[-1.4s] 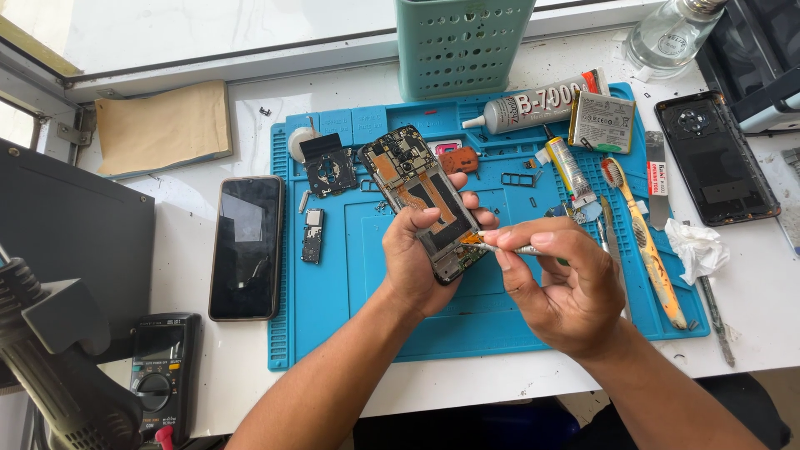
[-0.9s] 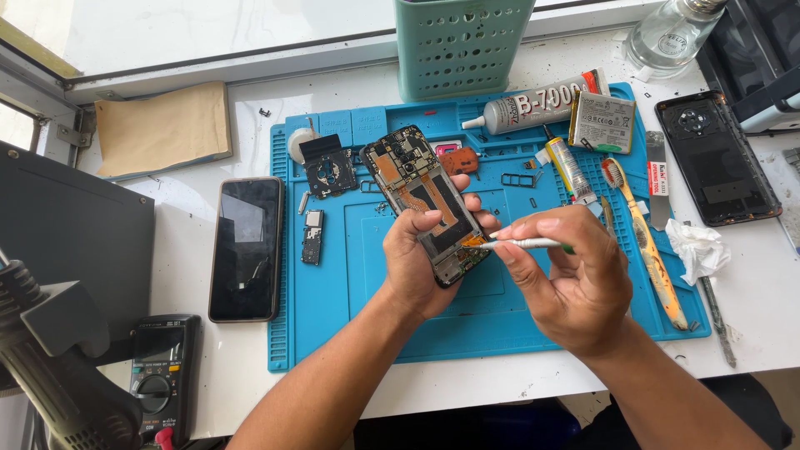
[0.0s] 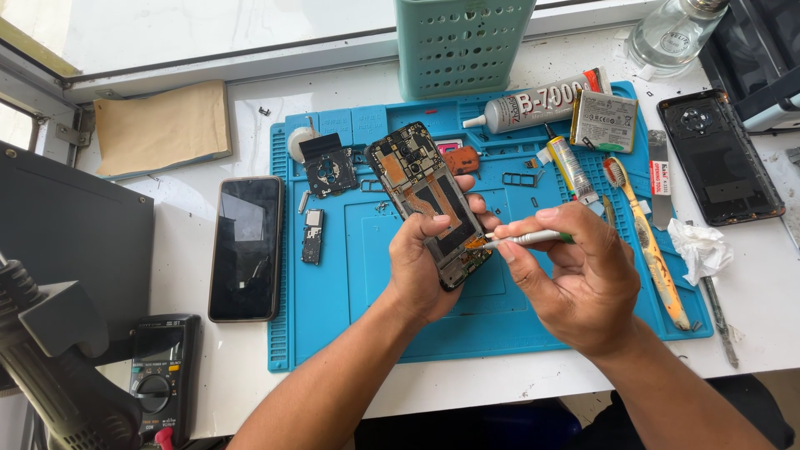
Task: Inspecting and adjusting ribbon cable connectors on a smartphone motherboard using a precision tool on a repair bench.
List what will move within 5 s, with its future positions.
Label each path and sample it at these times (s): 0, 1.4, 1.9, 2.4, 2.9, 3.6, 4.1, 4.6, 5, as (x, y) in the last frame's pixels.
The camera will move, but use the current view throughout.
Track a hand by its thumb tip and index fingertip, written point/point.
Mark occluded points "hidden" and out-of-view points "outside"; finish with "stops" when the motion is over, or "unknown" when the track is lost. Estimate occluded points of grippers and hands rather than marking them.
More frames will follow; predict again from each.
opened smartphone with exposed motherboard: (429, 205) (434, 206) (434, 206) (434, 207) (437, 207) (439, 207) (439, 208) (441, 209) (448, 213)
silver precision screwdriver with green cap: (522, 240) (524, 242) (526, 241) (529, 240) (537, 234) (541, 241) (553, 238) (589, 214) (522, 234)
small green circuit board: (466, 266) (471, 267) (472, 267) (472, 268) (477, 268) (479, 268) (481, 266) (483, 269) (476, 285)
left hand: (443, 229)/(471, 178) (449, 220)/(476, 182) (447, 222)/(477, 183) (448, 221)/(477, 183) (449, 222)/(482, 184) (449, 223)/(483, 184) (449, 221)/(482, 182) (455, 223)/(487, 183) (464, 220)/(497, 192)
right hand: (503, 249)/(536, 213) (507, 254)/(544, 222) (515, 255)/(544, 214) (508, 253)/(555, 214) (522, 247)/(563, 198) (523, 256)/(568, 212) (534, 248)/(593, 204) (577, 223)/(575, 214) (495, 268)/(484, 254)

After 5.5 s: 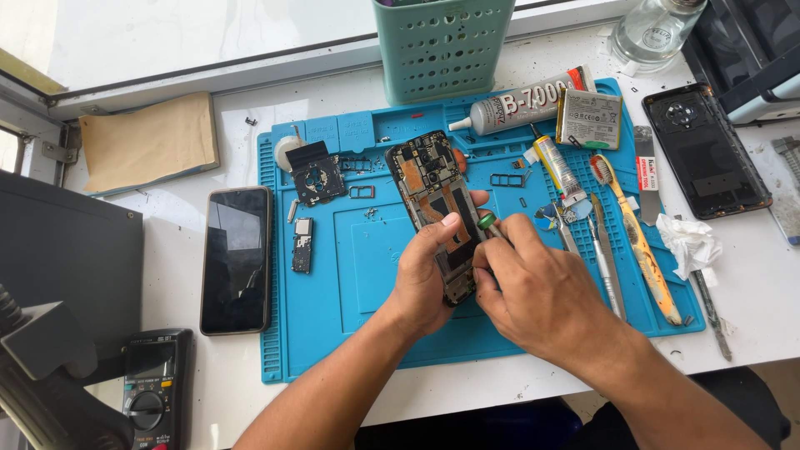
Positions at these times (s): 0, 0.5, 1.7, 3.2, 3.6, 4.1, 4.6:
opened smartphone with exposed motherboard: (440, 216) (446, 215) (322, 188) (422, 206) (438, 210) (426, 203) (426, 202)
silver precision screwdriver with green cap: (496, 235) (494, 233) (450, 167) (528, 235) (530, 233) (584, 252) (571, 258)
small green circuit board: (464, 289) (465, 290) (395, 226) (465, 269) (480, 278) (481, 264) (483, 263)
left hand: (452, 218)/(485, 199) (461, 221)/(490, 204) (328, 182)/(352, 147) (403, 194)/(470, 175) (469, 252)/(470, 167) (469, 244)/(475, 177) (480, 236)/(480, 180)
right hand: (482, 267)/(484, 261) (484, 264)/(493, 267) (443, 196)/(452, 201) (494, 285)/(479, 245) (500, 296)/(482, 242) (559, 271)/(531, 207) (542, 285)/(521, 228)

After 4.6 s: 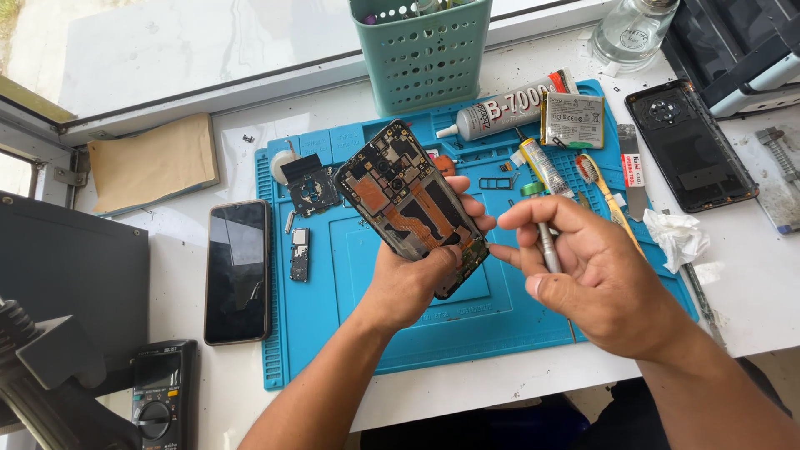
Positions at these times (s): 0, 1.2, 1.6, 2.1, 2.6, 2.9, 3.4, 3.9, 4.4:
opened smartphone with exposed motherboard: (411, 207) (419, 212) (424, 214) (424, 213) (423, 212) (423, 213) (425, 214) (427, 217) (432, 221)
small green circuit board: (469, 264) (472, 272) (476, 274) (474, 274) (471, 273) (472, 274) (476, 272) (473, 282) (482, 316)
left hand: (464, 237)/(462, 184) (465, 249)/(470, 190) (467, 253)/(476, 194) (463, 257)/(476, 194) (463, 255)/(473, 193) (463, 256)/(475, 193) (473, 248)/(477, 196) (463, 263)/(481, 201) (470, 265)/(487, 205)
right hand: (525, 282)/(502, 228) (523, 252)/(509, 218) (519, 256)/(508, 219) (520, 256)/(506, 219) (510, 252)/(506, 220) (514, 254)/(506, 220) (511, 262)/(505, 228) (524, 260)/(509, 227) (514, 272)/(504, 240)

